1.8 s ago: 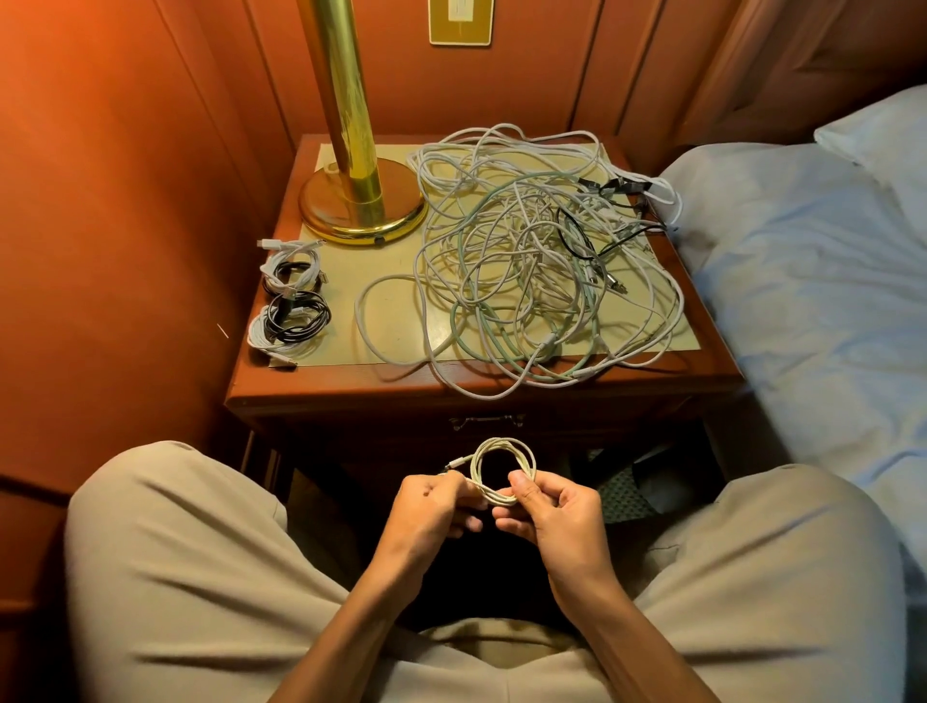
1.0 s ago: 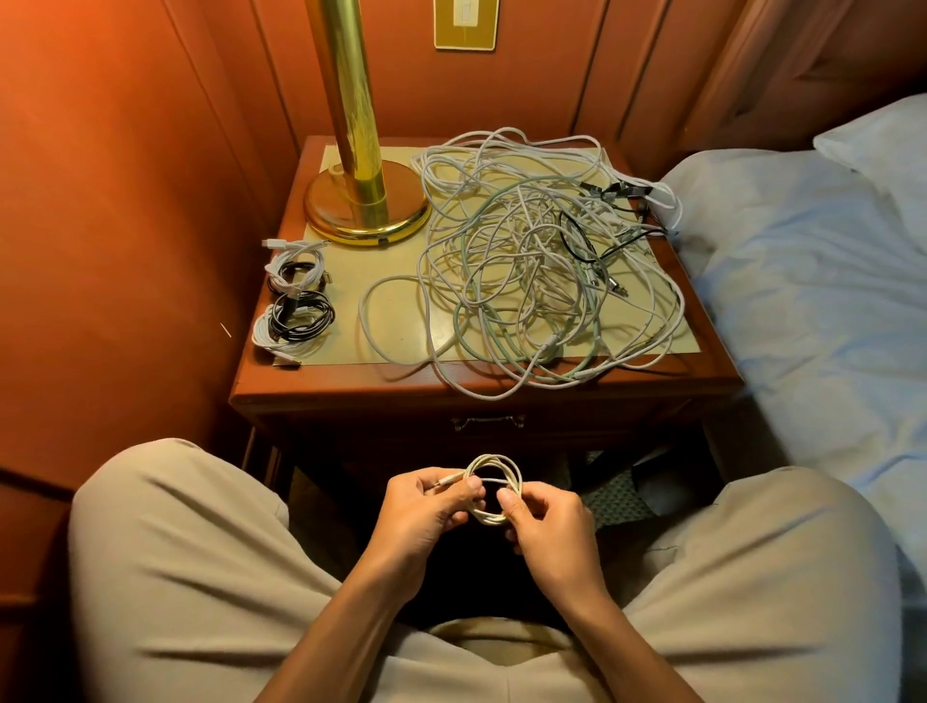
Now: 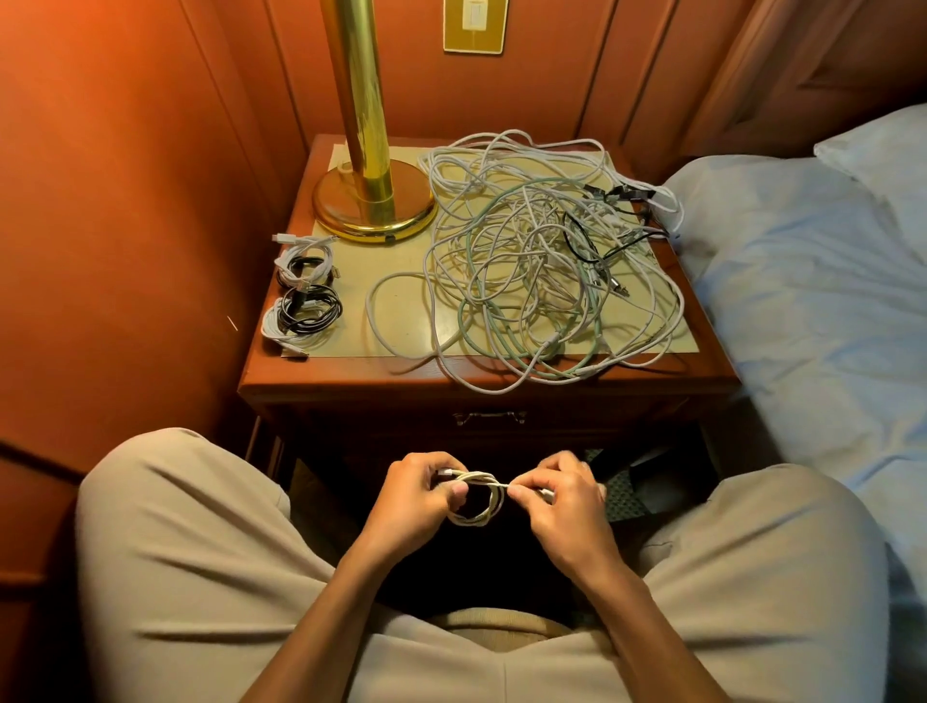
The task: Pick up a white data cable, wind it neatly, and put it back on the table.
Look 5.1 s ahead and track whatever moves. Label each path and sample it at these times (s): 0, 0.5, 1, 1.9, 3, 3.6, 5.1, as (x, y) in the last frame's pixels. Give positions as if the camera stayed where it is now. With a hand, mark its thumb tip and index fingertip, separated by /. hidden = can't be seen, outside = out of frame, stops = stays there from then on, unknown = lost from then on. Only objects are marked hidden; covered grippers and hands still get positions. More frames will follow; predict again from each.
thin off-white data cable: (475, 496) (491, 498) (482, 462) (315, 329) (374, 329) stops
thick white data cable: hidden hidden hidden hidden (448, 302) (469, 266) (463, 269)
left hand: (463, 481)/(473, 482) (477, 480)/(491, 482) (466, 449)/(477, 446) (259, 307)/(267, 306) (287, 300)/(298, 291) (426, 233)/(420, 233) (408, 108)/(399, 166)
right hand: (509, 485)/(504, 486) (505, 491)/(497, 480) (502, 466)/(498, 449) (343, 315)/(329, 295) (443, 286)/(434, 271) (487, 284)/(471, 250) (481, 312)/(471, 297)

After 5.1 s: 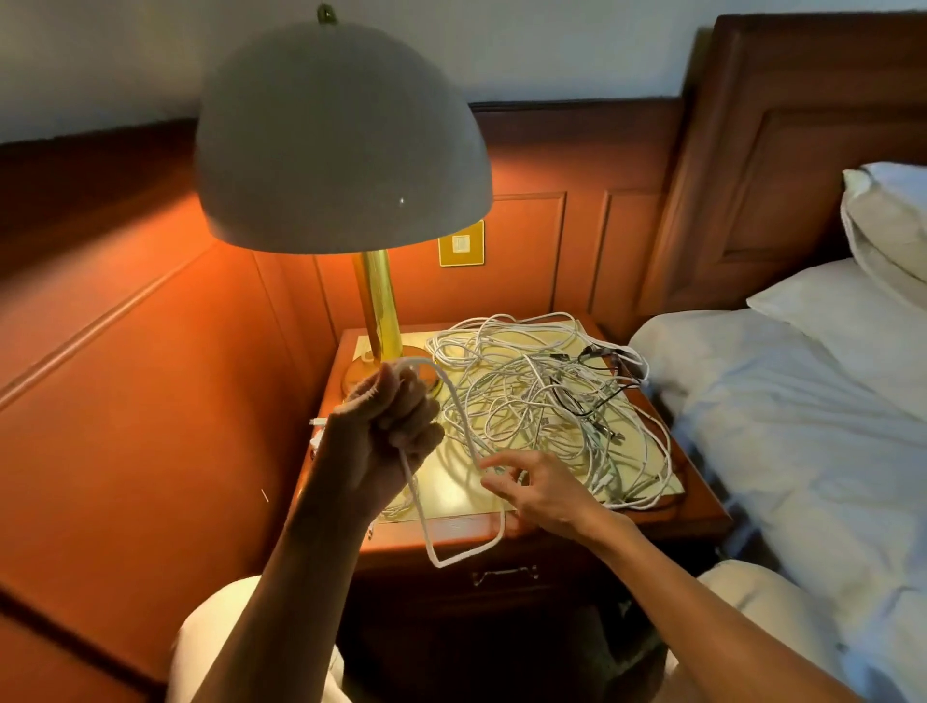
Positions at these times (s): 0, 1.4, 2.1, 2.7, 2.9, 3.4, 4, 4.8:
thick white data cable: (461, 449) (505, 661) (511, 603) (514, 592) (517, 616) (528, 584) (482, 609) (476, 591)
left hand: (413, 368)/(409, 399) (448, 527)/(454, 573) (516, 608)/(523, 613) (505, 541)/(507, 524) (445, 524)/(450, 516) (498, 627)/(519, 648) (458, 518)/(472, 518) (490, 588)/(496, 600)
right hand: (481, 476)/(472, 463) (506, 608)/(525, 616) (521, 509)/(510, 544) (519, 608)/(509, 615) (543, 627)/(536, 638) (549, 562)/(541, 573) (488, 627)/(470, 633) (487, 574)/(474, 590)

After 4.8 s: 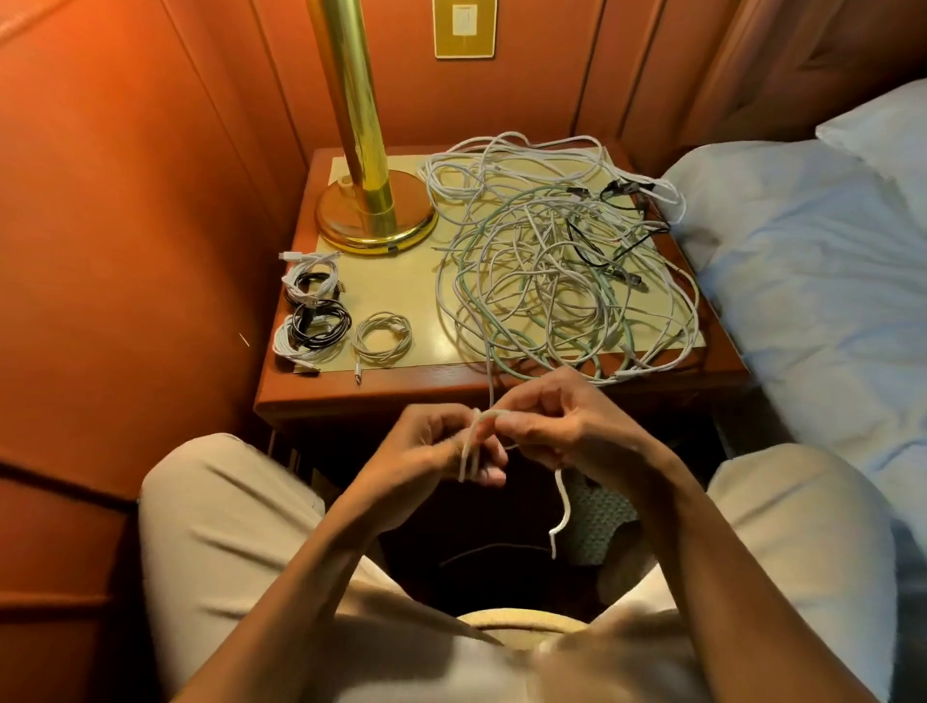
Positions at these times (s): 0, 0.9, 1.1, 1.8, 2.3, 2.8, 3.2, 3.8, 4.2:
thick white data cable: (478, 438) (468, 408) (421, 417) (494, 443) (447, 433) (497, 454) (437, 447) (500, 476) (421, 453)
left hand: (491, 435)/(498, 446) (451, 391)/(458, 393) (415, 375)/(419, 370) (490, 431)/(492, 452) (457, 382)/(480, 410) (499, 445)/(507, 474) (441, 415)/(467, 435) (504, 462)/(497, 487) (432, 416)/(447, 443)
right hand: (492, 422)/(476, 437) (487, 447)/(471, 456) (489, 513)/(462, 500) (497, 399)/(482, 414) (482, 447)/(487, 473) (513, 408)/(514, 449) (479, 482)/(481, 519) (517, 417)/(513, 444) (469, 517)/(466, 521)

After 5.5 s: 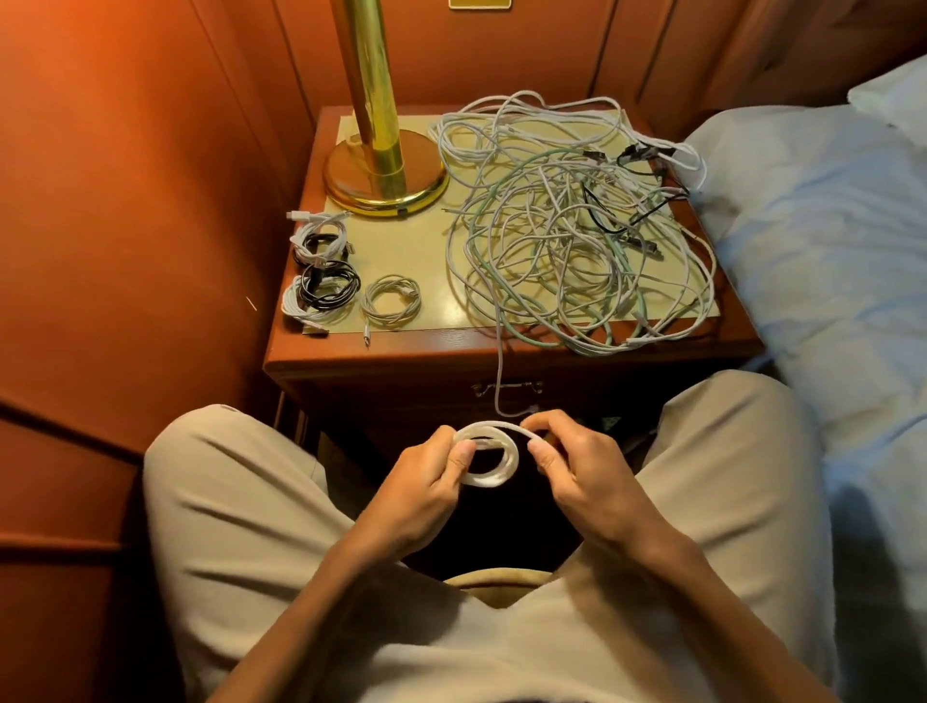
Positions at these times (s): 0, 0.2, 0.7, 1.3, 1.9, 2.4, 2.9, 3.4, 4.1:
thick white data cable: (487, 454) (503, 460) (491, 450) (496, 464) (491, 454) (507, 438) (517, 435) (513, 436) (479, 410)
left hand: (475, 441)/(469, 471) (486, 442)/(490, 472) (479, 434)/(474, 464) (488, 450)/(495, 467) (479, 442)/(486, 455) (486, 421)/(498, 453) (506, 416)/(519, 440) (502, 407)/(521, 425) (469, 390)/(473, 418)
right hand: (527, 439)/(515, 425) (521, 455)/(511, 450) (517, 444)/(484, 443) (500, 483)/(512, 454) (520, 460)/(525, 478) (545, 442)/(537, 425) (557, 424)/(514, 439) (531, 446)/(513, 435) (525, 421)/(517, 407)

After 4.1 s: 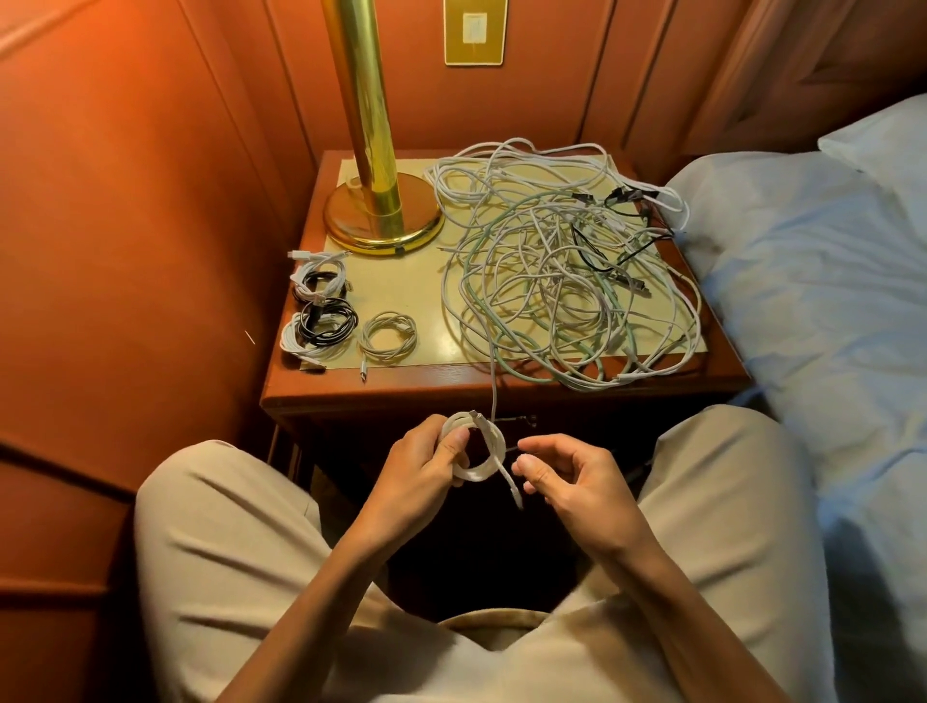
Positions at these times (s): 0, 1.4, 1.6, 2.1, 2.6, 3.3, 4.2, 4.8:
thick white data cable: (474, 446) (482, 484) (486, 499) (479, 526) (475, 533) (485, 536) (501, 513) (496, 500)
left hand: (463, 426)/(468, 455) (477, 454)/(486, 425) (479, 466)/(489, 429) (481, 494)/(489, 450) (484, 502)/(495, 453) (493, 501)/(515, 438) (446, 447)/(455, 442) (501, 462)/(506, 491)
right hand: (519, 457)/(512, 443) (492, 485)/(487, 484) (521, 442)/(510, 446) (482, 480)/(479, 485) (475, 490)/(471, 483) (488, 437)/(467, 426) (491, 496)/(507, 497) (488, 478)/(472, 471)

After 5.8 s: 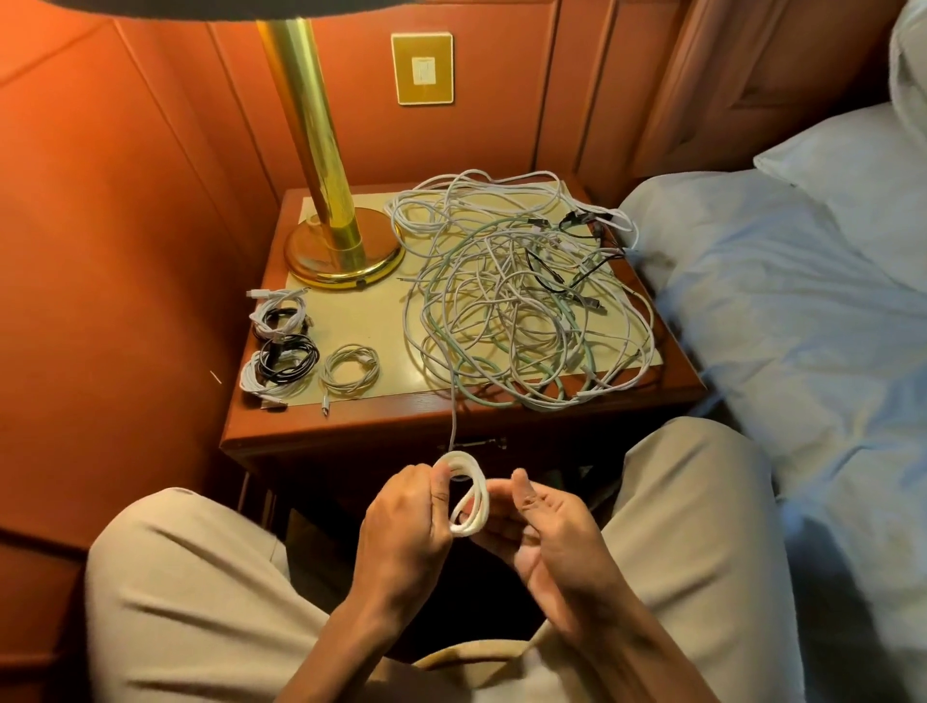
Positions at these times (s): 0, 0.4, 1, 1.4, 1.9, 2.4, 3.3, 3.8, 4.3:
thick white data cable: (462, 493) (480, 502) (483, 504) (467, 482) (478, 493) (483, 499) (470, 523) (457, 491) (488, 502)
left hand: (444, 465)/(447, 504) (464, 470)/(472, 495) (464, 474)/(446, 499) (448, 448)/(456, 494) (457, 468)/(465, 492) (466, 471)/(493, 480) (468, 489)/(482, 510) (443, 458)/(463, 489) (485, 466)/(509, 488)
right hand: (502, 477)/(469, 484) (483, 501)/(489, 466) (531, 496)/(519, 517) (515, 497)/(509, 498) (502, 502)/(492, 482) (496, 504)/(479, 485) (467, 539)/(461, 553) (487, 583)/(445, 586) (489, 489)/(486, 505)

